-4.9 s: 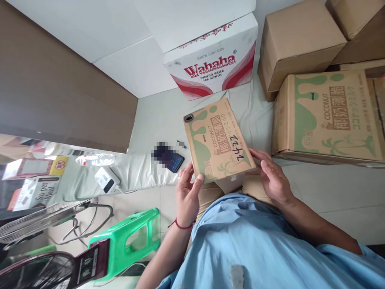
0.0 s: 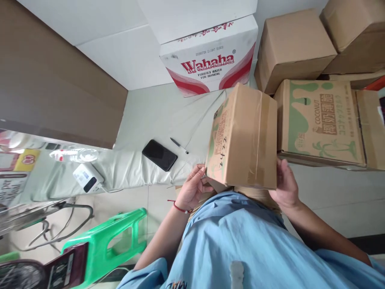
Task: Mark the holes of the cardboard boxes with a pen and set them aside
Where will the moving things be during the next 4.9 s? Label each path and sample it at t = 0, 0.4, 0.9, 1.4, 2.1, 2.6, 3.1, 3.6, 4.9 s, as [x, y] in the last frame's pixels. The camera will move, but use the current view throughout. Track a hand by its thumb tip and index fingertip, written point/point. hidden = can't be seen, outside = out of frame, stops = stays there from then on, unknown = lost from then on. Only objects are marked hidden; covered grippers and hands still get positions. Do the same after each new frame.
coconut-print cardboard box numbered 2422: [242, 138] [223, 142] [219, 152] stops
pen: [179, 145] [179, 145] [179, 145] [179, 145] [168, 140] [219, 95] [205, 98] [202, 104] [205, 100]
left hand: [207, 169]/[206, 170] [191, 173]/[189, 177] [171, 164]/[167, 162] [178, 155]/[172, 155] [175, 152]/[176, 163] [228, 166]/[221, 159] [243, 198]/[239, 154] unknown
right hand: [279, 159]/[261, 160] [257, 163]/[248, 163] [266, 161]/[260, 156] [252, 159]/[247, 152] [237, 149]/[223, 138] [182, 76]/[188, 108] [188, 104]/[195, 108] [186, 110]/[192, 113] [192, 104]/[196, 108]

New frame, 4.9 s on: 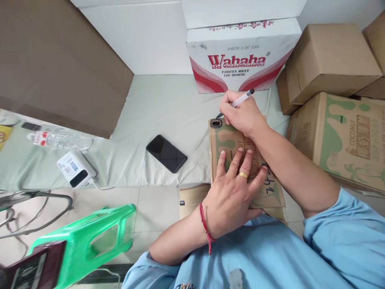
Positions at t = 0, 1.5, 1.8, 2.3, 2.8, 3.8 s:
pen: [236, 104] [248, 92] [244, 92] [245, 91] [315, 113] hidden
black smartphone: [167, 153] [167, 153] [168, 148] [179, 150] [169, 171] [196, 218]
left hand: [262, 212]/[267, 168] [175, 161]/[153, 159] [181, 143]/[153, 141] [185, 158]/[165, 142] [169, 168]/[153, 155] [206, 205]/[180, 169]
right hand: [219, 105]/[225, 111] [223, 81]/[232, 97] [224, 85]/[230, 97] [225, 85]/[229, 95] [303, 95]/[294, 90] [280, 126]/[276, 112]

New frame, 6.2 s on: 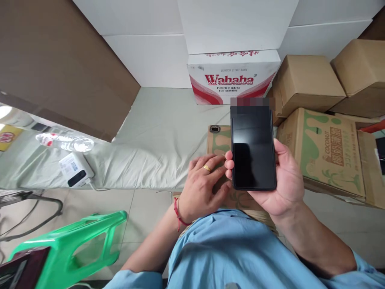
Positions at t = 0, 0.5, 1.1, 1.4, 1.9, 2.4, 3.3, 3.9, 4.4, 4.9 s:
coconut-print cardboard box numbered 2422: [221, 146] [221, 146] [221, 146] [221, 146] [225, 166] [156, 154] [132, 112] [128, 115] stops
black smartphone: [253, 147] [226, 158] [239, 154] [307, 150] [279, 170] [210, 157] [237, 162] stops
left hand: [230, 185]/[235, 174] [219, 166]/[218, 171] [219, 166]/[230, 156] [218, 166]/[224, 154] [203, 187]/[198, 163] [155, 183]/[121, 166] [159, 132]/[150, 123] [221, 183]/[219, 172] [248, 189]/[247, 169] [293, 179]/[285, 159]
right hand: [267, 136]/[236, 144] [239, 145]/[212, 154] [254, 141]/[226, 145] [336, 145]/[295, 130] [304, 167]/[265, 164] [217, 142]/[200, 155] [240, 165]/[240, 158] [257, 172]/[258, 159] unknown

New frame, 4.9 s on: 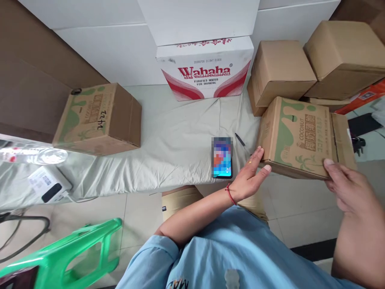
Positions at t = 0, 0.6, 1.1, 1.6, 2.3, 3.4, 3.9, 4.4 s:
coconut-print cardboard box without number: [304, 139] [269, 107] [158, 163] [164, 158] [151, 177] [122, 206] hidden [120, 181]
left hand: [271, 167]/[266, 148] [217, 196]/[198, 159] [131, 205]/[138, 198] [130, 196]/[147, 175] [151, 230]/[134, 196] unknown
right hand: [319, 162]/[318, 171] [302, 178]/[290, 163] [194, 188]/[194, 171] [200, 177]/[196, 167] [198, 196]/[196, 187] [196, 237]/[174, 219] [166, 224]/[135, 207] [150, 148]/[91, 143]

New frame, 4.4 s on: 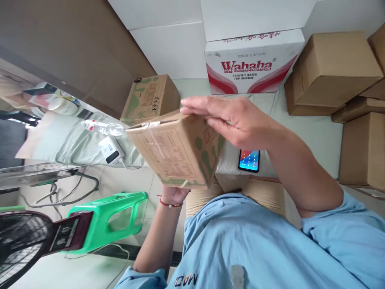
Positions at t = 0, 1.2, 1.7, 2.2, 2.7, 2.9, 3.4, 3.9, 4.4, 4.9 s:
coconut-print cardboard box without number: [179, 147] [208, 102] [201, 108] [202, 117] [203, 129] [202, 131] [207, 126] [209, 122] [212, 119] [214, 118]
pen: [271, 139] [271, 139] [271, 139] [271, 139] [271, 137] [270, 136] [270, 134] [272, 137] [293, 136] [270, 140]
left hand: [166, 164]/[180, 157] [206, 148]/[193, 139] [194, 152]/[191, 135] [201, 171]/[188, 144] [186, 175]/[178, 158] [185, 176]/[176, 161] [194, 162]/[190, 157] [222, 152]/[223, 133] [231, 143]/[231, 120] [230, 143]/[229, 119]
right hand: [210, 121]/[174, 110] [238, 107]/[237, 91] [225, 131]/[223, 124] [230, 133]/[232, 136] [233, 131]/[231, 135] [232, 130]/[228, 133] [268, 136]/[268, 131] [270, 141]/[272, 130] [290, 125]/[279, 136] [249, 140]/[251, 140]

